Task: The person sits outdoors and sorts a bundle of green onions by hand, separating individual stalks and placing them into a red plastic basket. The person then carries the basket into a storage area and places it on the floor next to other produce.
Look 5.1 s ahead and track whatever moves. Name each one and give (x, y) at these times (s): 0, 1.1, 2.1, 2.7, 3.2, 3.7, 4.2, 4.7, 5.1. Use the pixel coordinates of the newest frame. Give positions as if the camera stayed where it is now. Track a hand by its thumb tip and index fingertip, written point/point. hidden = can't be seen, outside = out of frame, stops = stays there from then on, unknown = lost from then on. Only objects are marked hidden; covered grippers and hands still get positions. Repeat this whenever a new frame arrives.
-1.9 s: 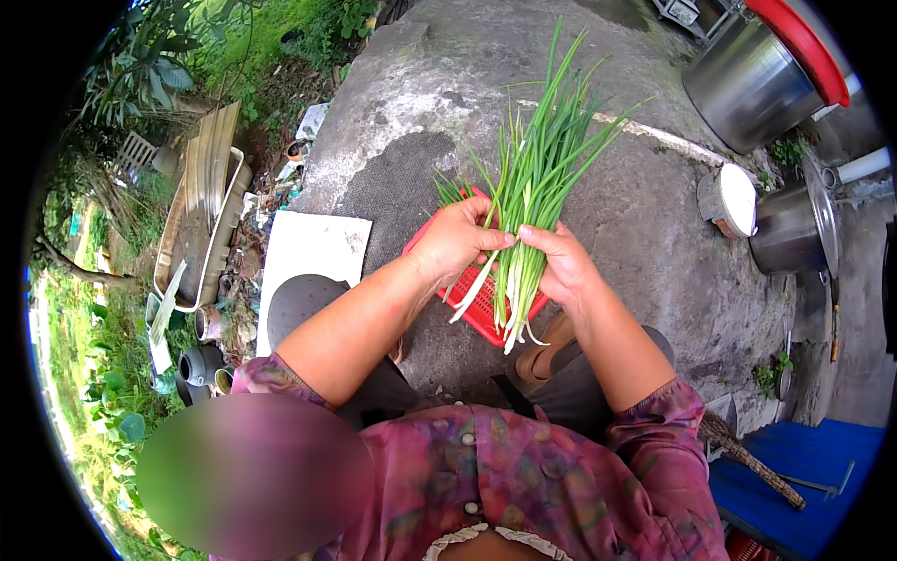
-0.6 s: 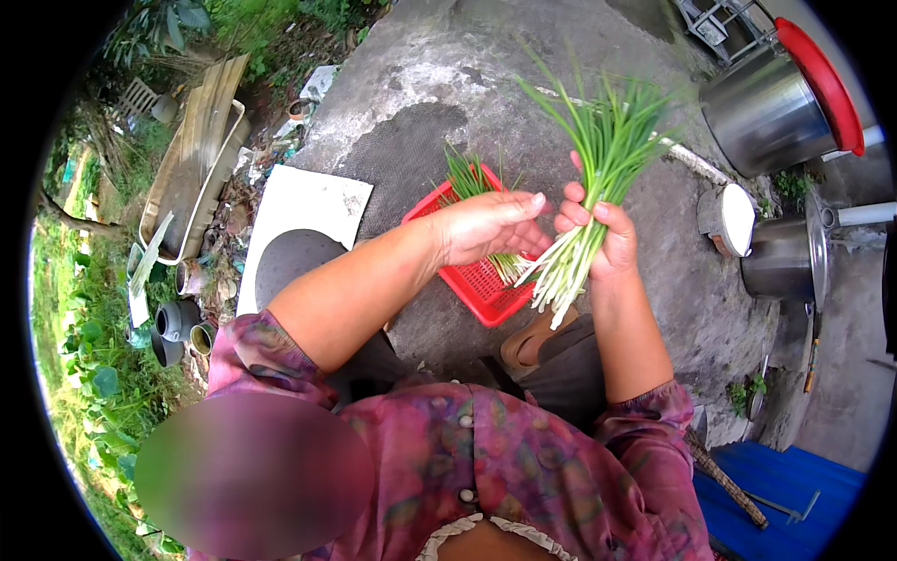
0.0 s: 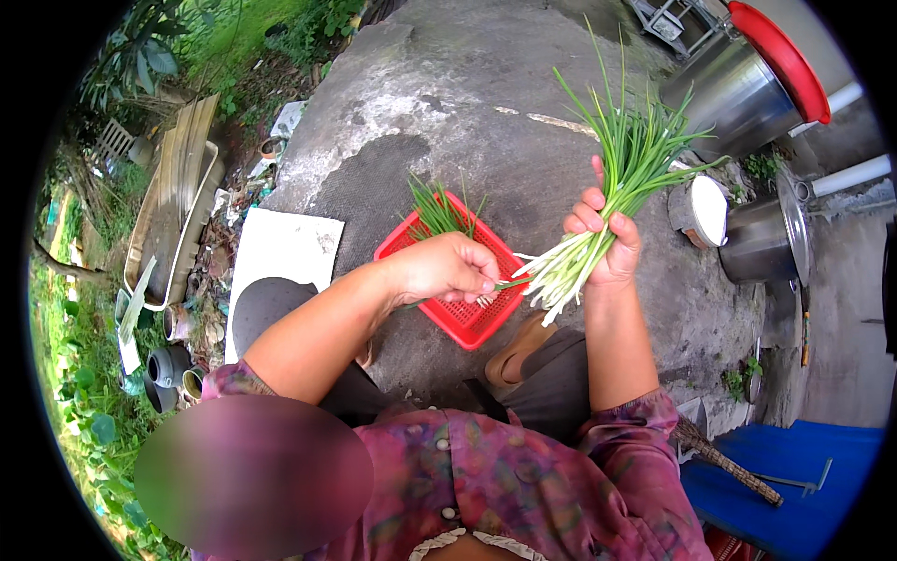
large bunch of green onions: (617, 201) (512, 199) (465, 199) (465, 208) (488, 195) (519, 201) (495, 204) (481, 215) (477, 219)
left hand: (491, 289)/(492, 293) (500, 281)/(469, 205) (431, 201)/(431, 197) (420, 186)/(415, 188) (403, 182)/(401, 187) (154, 184)/(174, 160) (383, 164)/(383, 137) (428, 189)/(420, 146) (424, 206)/(429, 180)
right hand: (619, 221)/(600, 160) (486, 252)/(486, 207) (457, 279)/(472, 226) (467, 282)/(483, 226) (490, 263)/(500, 217) (511, 269)/(503, 236) (504, 272)/(482, 247) (496, 292)/(465, 263) (493, 296)/(465, 269)

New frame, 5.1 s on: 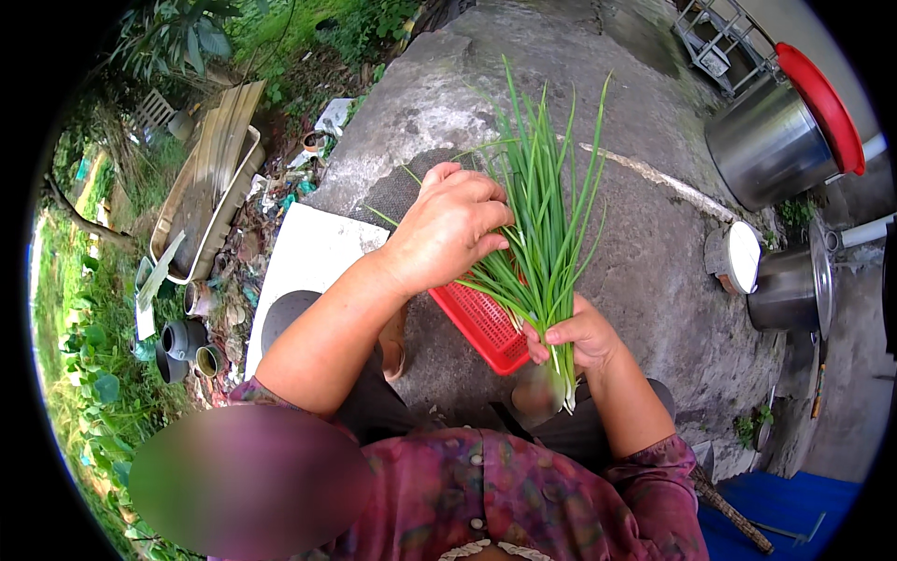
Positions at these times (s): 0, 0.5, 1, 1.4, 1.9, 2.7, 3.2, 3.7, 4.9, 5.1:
large bunch of green onions: (544, 261) (543, 264) (542, 265) (542, 267) (541, 269) (514, 257) (507, 265) (504, 260) (508, 210) (501, 212)
left hand: (495, 243)/(505, 217) (496, 252)/(498, 237) (499, 221)/(491, 227) (509, 241)/(492, 246) (495, 239)/(489, 248) (425, 167)/(432, 142) (437, 187)/(452, 166) (415, 159)/(413, 155) (537, 270)/(544, 260) (530, 270)/(546, 255)
right hand: (552, 339)/(524, 307) (550, 340)/(525, 306) (547, 335)/(523, 308) (535, 330)/(522, 306) (532, 330)/(522, 305) (531, 357)/(507, 311) (527, 355)/(509, 292) (526, 346)/(517, 285) (511, 316)/(547, 247) (522, 308)/(546, 246)

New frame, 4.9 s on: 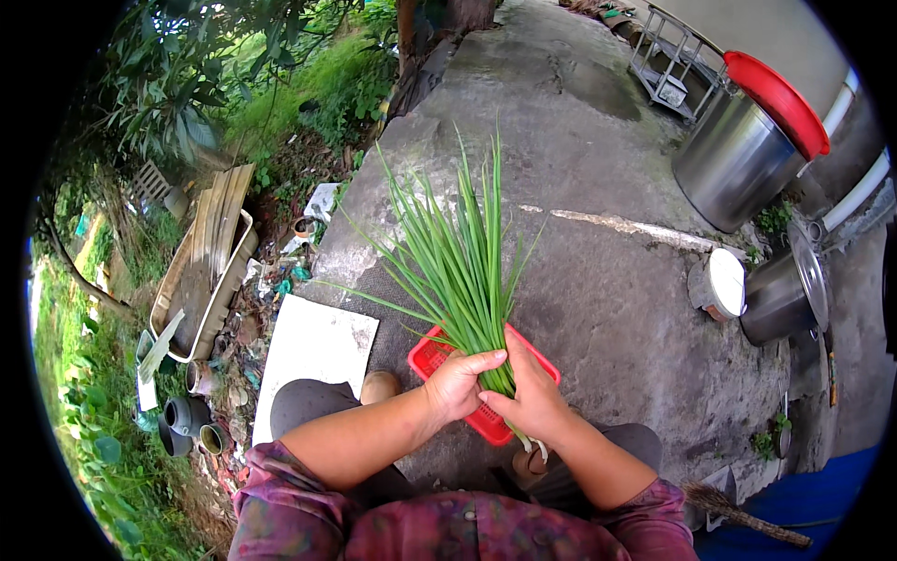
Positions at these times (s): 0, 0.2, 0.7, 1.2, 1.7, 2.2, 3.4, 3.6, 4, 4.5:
large bunch of green onions: (471, 302) (465, 304) (481, 314) (494, 317) (504, 319) (503, 323) (505, 333) (508, 333) (507, 335) (499, 339)
left hand: (503, 352)/(511, 340) (495, 353)/(512, 336) (500, 361)/(513, 340) (513, 364)/(516, 354) (518, 368)/(520, 358) (424, 293)/(426, 245) (410, 292)/(414, 278) (405, 295)/(410, 285) (381, 253)/(387, 260) (395, 265)/(402, 246)
right hand: (484, 395)/(509, 330) (494, 386)/(508, 329) (484, 403)/(524, 315) (494, 399)/(492, 347) (498, 401)/(491, 372) (504, 396)/(497, 368) (513, 399)/(502, 366) (515, 397)/(505, 365) (517, 402)/(502, 371) (511, 409)/(495, 376)

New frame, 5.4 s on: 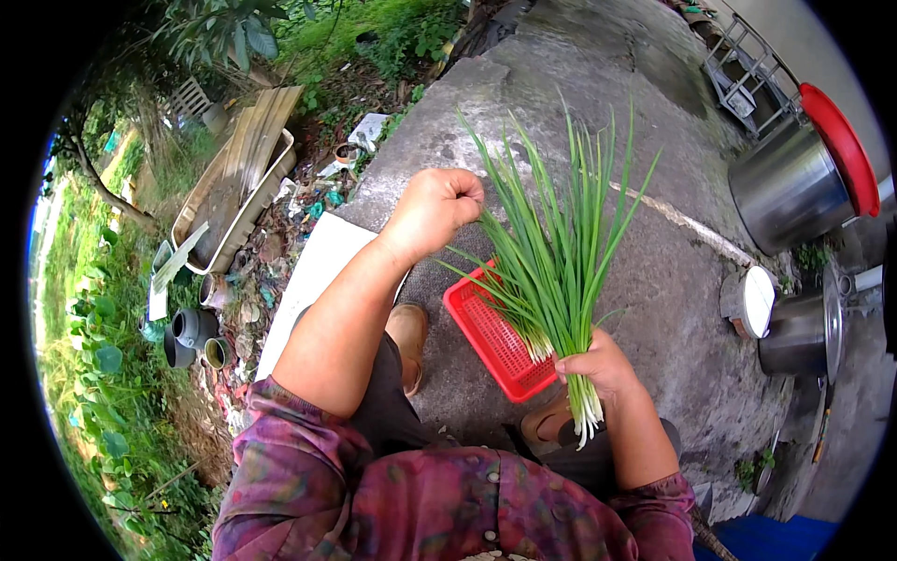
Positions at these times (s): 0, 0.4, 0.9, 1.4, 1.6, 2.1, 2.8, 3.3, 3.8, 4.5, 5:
large bunch of green onions: (563, 292) (575, 285) (579, 280) (564, 284) (564, 285) (570, 285) (561, 284) (556, 284) stops
left hand: (473, 210)/(472, 207) (254, 155)/(277, 163) (452, 171)/(458, 154) (452, 184)/(470, 143) (451, 188)/(469, 156) (449, 197)/(450, 190) (442, 161)/(454, 160) (458, 202)/(456, 196) (267, 129)/(231, 121) (465, 200)/(497, 152) (463, 196)/(465, 187)

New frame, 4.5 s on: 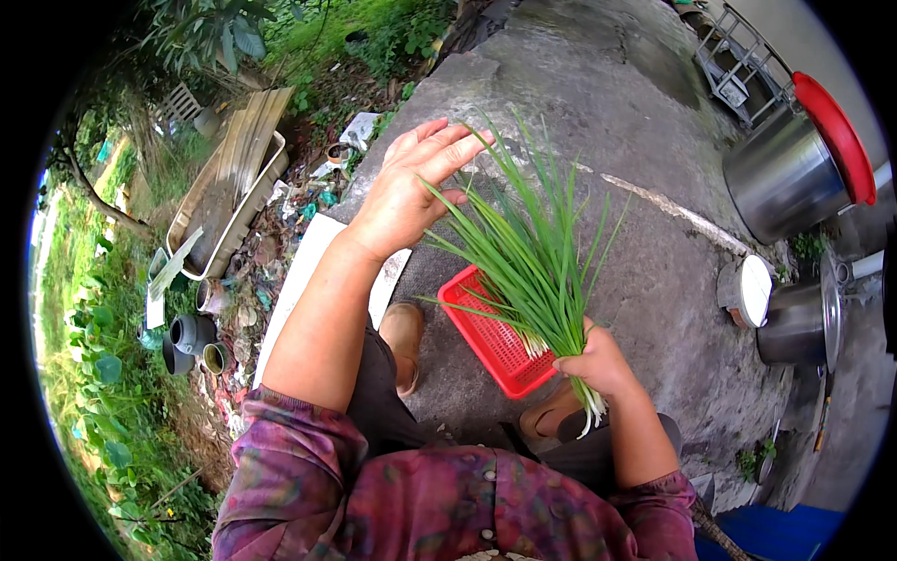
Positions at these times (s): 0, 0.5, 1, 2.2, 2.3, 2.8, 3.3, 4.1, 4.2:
large bunch of green onions: (548, 286) (548, 284) (548, 279) (549, 280) (549, 280) (541, 285) (529, 288) (542, 280) (547, 277)
left hand: (456, 197)/(486, 148) (454, 193)/(455, 185) (250, 139)/(222, 141) (461, 231)/(459, 214) (461, 233)/(457, 216) (452, 191)/(454, 202) (456, 203)/(468, 196) (238, 161)/(236, 171) (243, 168)/(250, 177)

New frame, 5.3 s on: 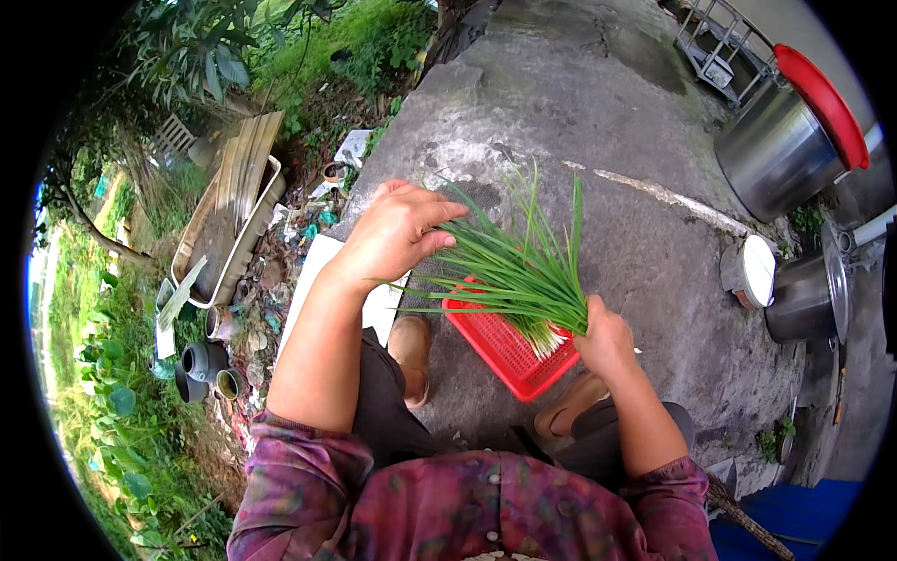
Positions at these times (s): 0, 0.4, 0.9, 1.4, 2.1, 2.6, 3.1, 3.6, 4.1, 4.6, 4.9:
large bunch of green onions: (533, 280) (532, 284) (545, 278) (542, 283) (571, 261) (580, 260) (575, 274) (578, 253) (545, 262) (548, 269) (547, 273)
left hand: (450, 241)/(462, 211) (452, 230)/(451, 229) (274, 172)/(282, 173) (406, 200)/(415, 187) (375, 159)/(386, 154) (403, 189)/(401, 187) (245, 166)/(254, 162) (509, 284)/(504, 270) (563, 304)/(569, 282) (553, 313)/(562, 281) (547, 316)/(561, 283)
right hand: (586, 333)/(589, 310) (583, 332)/(588, 309) (590, 328)/(598, 302) (587, 331)/(593, 302) (591, 336)/(591, 298) (593, 339)/(591, 296) (582, 355)/(570, 316) (562, 318)/(567, 287) (546, 315)/(552, 289) (572, 299)/(561, 287) (550, 317)/(557, 290)

